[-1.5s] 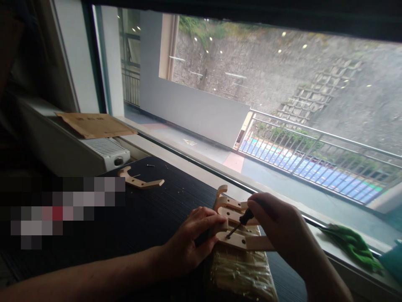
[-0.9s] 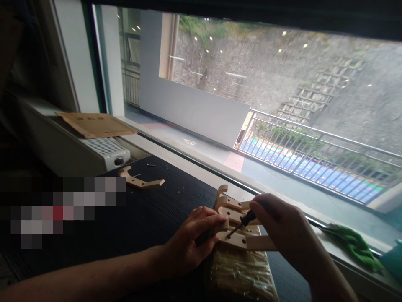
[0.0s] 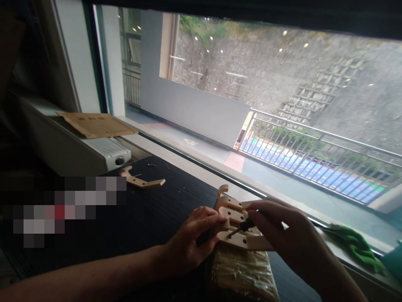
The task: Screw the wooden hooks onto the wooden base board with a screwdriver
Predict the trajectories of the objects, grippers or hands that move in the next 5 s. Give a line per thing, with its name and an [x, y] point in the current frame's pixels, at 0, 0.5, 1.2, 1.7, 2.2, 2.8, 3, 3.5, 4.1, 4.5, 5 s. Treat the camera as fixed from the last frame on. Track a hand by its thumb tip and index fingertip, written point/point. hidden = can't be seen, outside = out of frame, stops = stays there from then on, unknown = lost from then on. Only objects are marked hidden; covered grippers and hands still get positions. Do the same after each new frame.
black-handled screwdriver: [247, 225] [246, 221] [247, 221] [247, 219] [226, 210] [229, 214] [232, 212] [227, 214] [228, 216] [229, 212] [232, 212]
left hand: [215, 238]/[229, 219] [215, 238]/[229, 220] [215, 239]/[229, 220] [215, 242]/[223, 212] [212, 231]/[221, 210] stops
right hand: [249, 212]/[243, 213] [251, 206]/[249, 208] [249, 213]/[248, 207] [248, 205]/[251, 209] [227, 206]/[229, 209] [229, 209]/[234, 214] [229, 203]/[237, 209] [227, 207]/[230, 214] [230, 211]/[230, 215] [228, 201]/[235, 208] [230, 200]/[237, 208]

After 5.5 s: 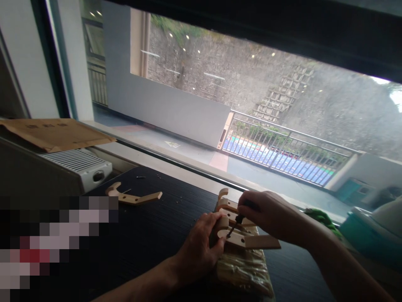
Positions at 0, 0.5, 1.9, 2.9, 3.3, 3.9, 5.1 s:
right hand: [238, 208]/[242, 215] [240, 213]/[240, 220] [241, 205]/[241, 211] [238, 208]/[239, 212] [239, 211]/[239, 215] [246, 215]/[241, 217] [238, 211]/[240, 214]

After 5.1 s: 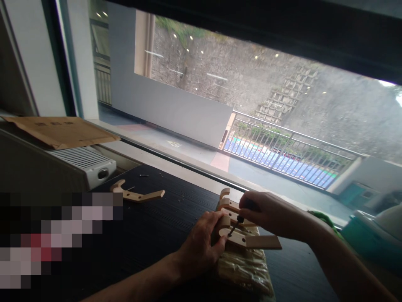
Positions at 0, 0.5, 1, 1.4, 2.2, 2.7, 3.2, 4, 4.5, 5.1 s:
left hand: [223, 236]/[228, 215] [223, 236]/[228, 215] [223, 237]/[227, 214] [223, 236]/[229, 215] [223, 236]/[228, 215] [223, 237]/[229, 214] [223, 237]/[229, 215] [223, 237]/[229, 215] [225, 240]/[229, 214] [227, 245]/[229, 218]
right hand: [239, 210]/[241, 213] [240, 210]/[242, 215] [246, 213]/[241, 215] [241, 208]/[243, 214] [239, 207]/[243, 214] [243, 212]/[243, 215] [245, 212]/[242, 213] [245, 211]/[240, 213] [239, 204]/[242, 210] [239, 202]/[243, 210]

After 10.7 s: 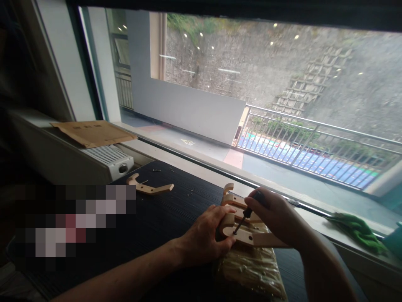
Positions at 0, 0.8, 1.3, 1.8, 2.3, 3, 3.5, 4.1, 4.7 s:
right hand: [245, 199]/[250, 208] [252, 201]/[253, 204] [251, 204]/[252, 207] [256, 211]/[252, 212] [252, 212]/[248, 206] [254, 211]/[249, 206] [247, 201]/[250, 207] [246, 209]/[243, 211] [251, 210]/[246, 206]

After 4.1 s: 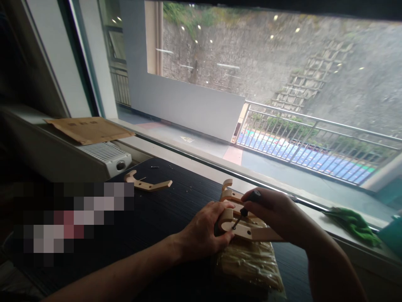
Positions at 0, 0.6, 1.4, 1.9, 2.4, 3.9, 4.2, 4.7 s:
right hand: [244, 204]/[241, 206] [249, 205]/[244, 201] [249, 202]/[245, 202] [255, 199]/[250, 198] [254, 192]/[254, 200] [250, 194]/[252, 200] [244, 203]/[246, 206] [241, 199]/[247, 204]

